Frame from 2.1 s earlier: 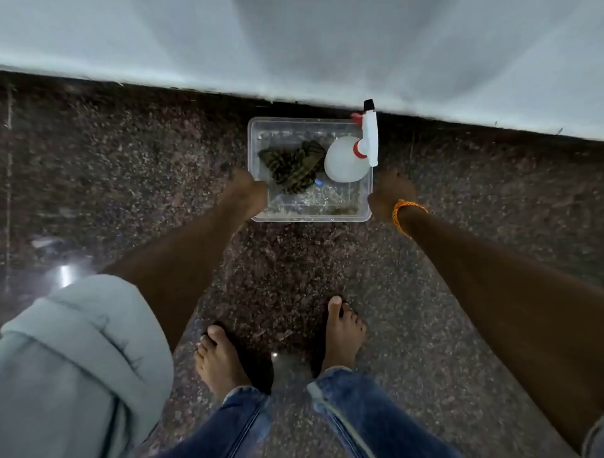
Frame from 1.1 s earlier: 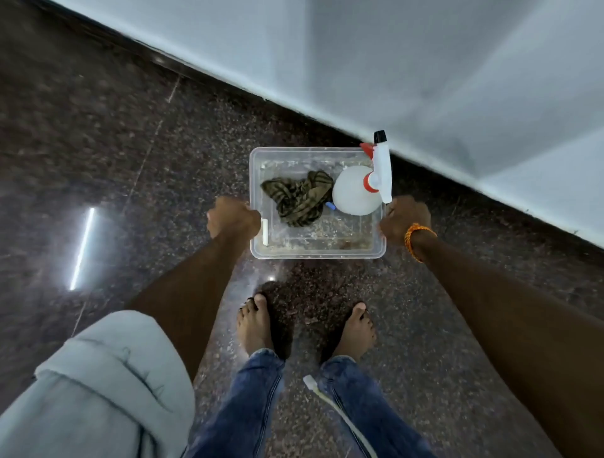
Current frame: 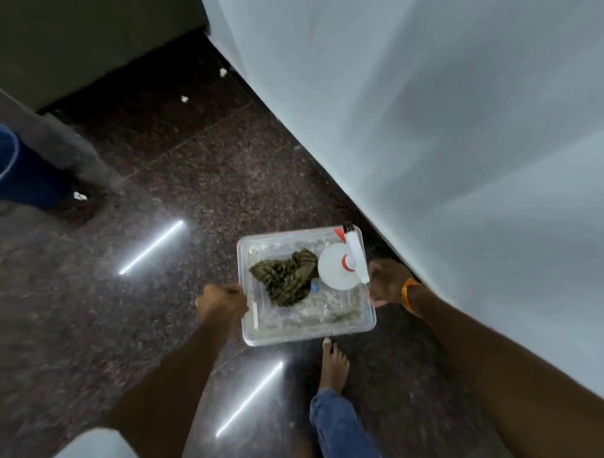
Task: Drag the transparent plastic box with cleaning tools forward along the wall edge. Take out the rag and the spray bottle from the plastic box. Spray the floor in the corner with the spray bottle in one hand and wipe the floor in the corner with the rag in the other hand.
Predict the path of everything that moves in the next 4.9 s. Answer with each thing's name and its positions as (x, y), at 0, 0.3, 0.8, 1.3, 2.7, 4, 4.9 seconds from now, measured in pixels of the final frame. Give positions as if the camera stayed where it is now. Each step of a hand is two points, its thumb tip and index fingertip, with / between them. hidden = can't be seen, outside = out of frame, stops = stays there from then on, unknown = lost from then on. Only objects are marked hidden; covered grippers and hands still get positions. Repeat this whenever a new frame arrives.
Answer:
transparent plastic box: (306, 286) (272, 257) (248, 232) (246, 227) (234, 217) stops
green checked rag: (286, 277) (286, 277) (286, 277) (286, 277) (286, 277) (252, 196) (306, 162)
white spray bottle with red trigger: (343, 265) (343, 265) (343, 265) (343, 265) (230, 209) (273, 206) (325, 200)
left hand: (238, 292)/(244, 287) (218, 275)/(221, 268) (209, 255)/(209, 248) (216, 247)/(216, 248) (219, 229)/(204, 208) (237, 180)/(232, 169) (312, 167)/(311, 157)
right hand: (371, 284)/(370, 286) (332, 258)/(329, 243) (298, 223)/(295, 223) (286, 214)/(282, 215) (252, 208)/(252, 179) (267, 171)/(269, 173) (325, 183)/(327, 191)

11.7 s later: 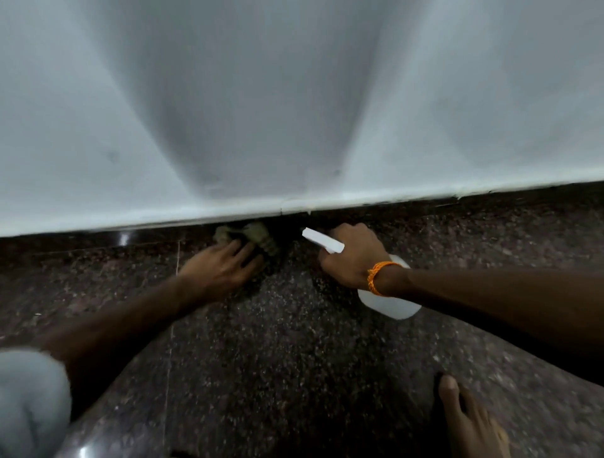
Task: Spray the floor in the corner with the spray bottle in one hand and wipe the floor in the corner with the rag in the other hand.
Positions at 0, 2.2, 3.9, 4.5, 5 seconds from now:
green checked rag: (247, 238) (369, 229) (424, 218) (522, 211) (529, 209)
white spray bottle with red trigger: (373, 279) (493, 293) (599, 291) outside outside
left hand: (239, 255)/(257, 244) (347, 235)/(353, 225) (400, 224)/(396, 210) (501, 206)/(488, 204) (517, 209)/(507, 203)
right hand: (324, 251)/(340, 257) (456, 249)/(472, 255) (553, 235)/(573, 253) (591, 248)/(600, 270) outside

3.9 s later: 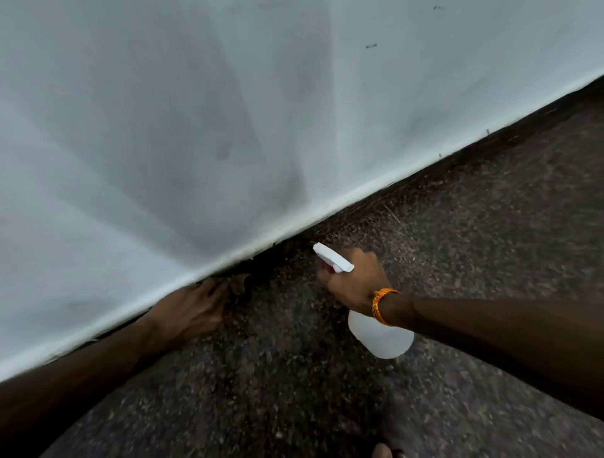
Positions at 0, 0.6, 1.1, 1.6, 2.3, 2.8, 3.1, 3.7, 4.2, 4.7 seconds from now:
green checked rag: (234, 285) (314, 245) (322, 239) (344, 226) (390, 201) (405, 195) (377, 211) (406, 201) (438, 177) (471, 166)
white spray bottle with red trigger: (370, 310) (399, 317) (451, 327) (414, 300) (418, 304) (446, 283) (436, 274) (471, 250) (534, 227) (512, 226)
left hand: (199, 308)/(205, 288) (290, 250)/(286, 249) (308, 245)/(303, 240) (331, 260)/(313, 258) (360, 219)/(355, 216) (375, 214)/(373, 207) (363, 215)/(354, 213) (376, 204)/(379, 195) (405, 190)/(406, 183) (445, 177)/(438, 180)
right hand: (323, 270)/(342, 281) (359, 267)/(372, 285) (403, 267)/(419, 286) (388, 236)/(394, 247) (408, 247)/(414, 250) (439, 231)/(444, 235) (436, 221)/(437, 219) (467, 201)/(477, 203) (527, 172)/(520, 172) (506, 176)/(498, 184)

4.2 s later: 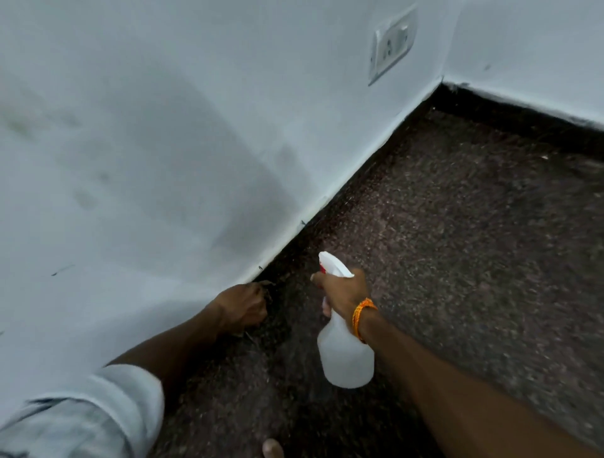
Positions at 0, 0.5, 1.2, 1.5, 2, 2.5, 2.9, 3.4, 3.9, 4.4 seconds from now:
green checked rag: (265, 288) (298, 260) (303, 257) (304, 257) (326, 225) (340, 209) (333, 214) (356, 187) (346, 207) (363, 186)
white spray bottle with red trigger: (343, 330) (342, 317) (361, 314) (366, 298) (357, 291) (374, 275) (396, 240) (420, 209) (440, 198) (432, 199)
left hand: (231, 319)/(234, 309) (277, 281)/(271, 286) (275, 278)/(278, 271) (274, 286)/(280, 274) (308, 237)/(307, 239) (319, 222)/(317, 223) (324, 226)/(317, 225) (342, 209)/(339, 206) (334, 216)/(325, 218) (349, 195)/(345, 194)
right hand: (318, 280)/(325, 269) (319, 272)/(329, 269) (341, 267)/(345, 271) (348, 253)/(352, 254) (342, 244)/(346, 249) (360, 230)/(366, 232) (375, 203)/(385, 199) (397, 175)/(407, 172) (415, 165)/(428, 163) (411, 168)/(415, 173)

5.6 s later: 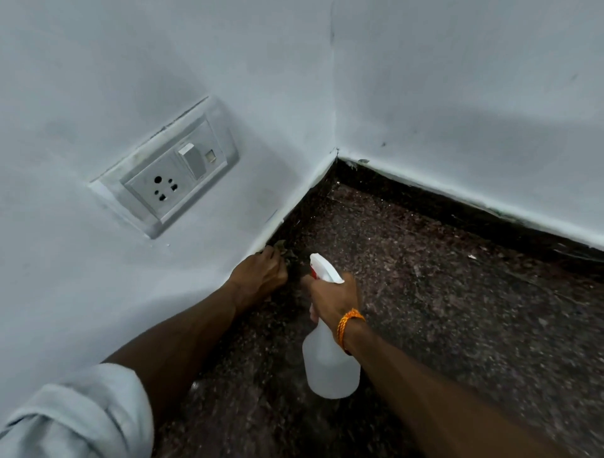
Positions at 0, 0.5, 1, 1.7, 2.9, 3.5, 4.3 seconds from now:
green checked rag: (285, 253) (301, 225) (286, 236) (318, 197) (353, 191) (360, 186) (381, 189)
white spray bottle with red trigger: (329, 337) (338, 305) (385, 273) (383, 264) (395, 251) (432, 251) (446, 275)
left hand: (266, 265)/(264, 269) (288, 236)/(289, 237) (270, 254)/(261, 257) (287, 230)/(291, 218) (351, 182)/(332, 185) (358, 174)/(341, 181) (372, 200)/(372, 193)
right hand: (306, 280)/(311, 278) (319, 253)/(325, 258) (357, 213)/(374, 211) (363, 212)/(379, 215) (378, 200)/(384, 213) (422, 198)/(415, 216) (438, 223)/(447, 232)

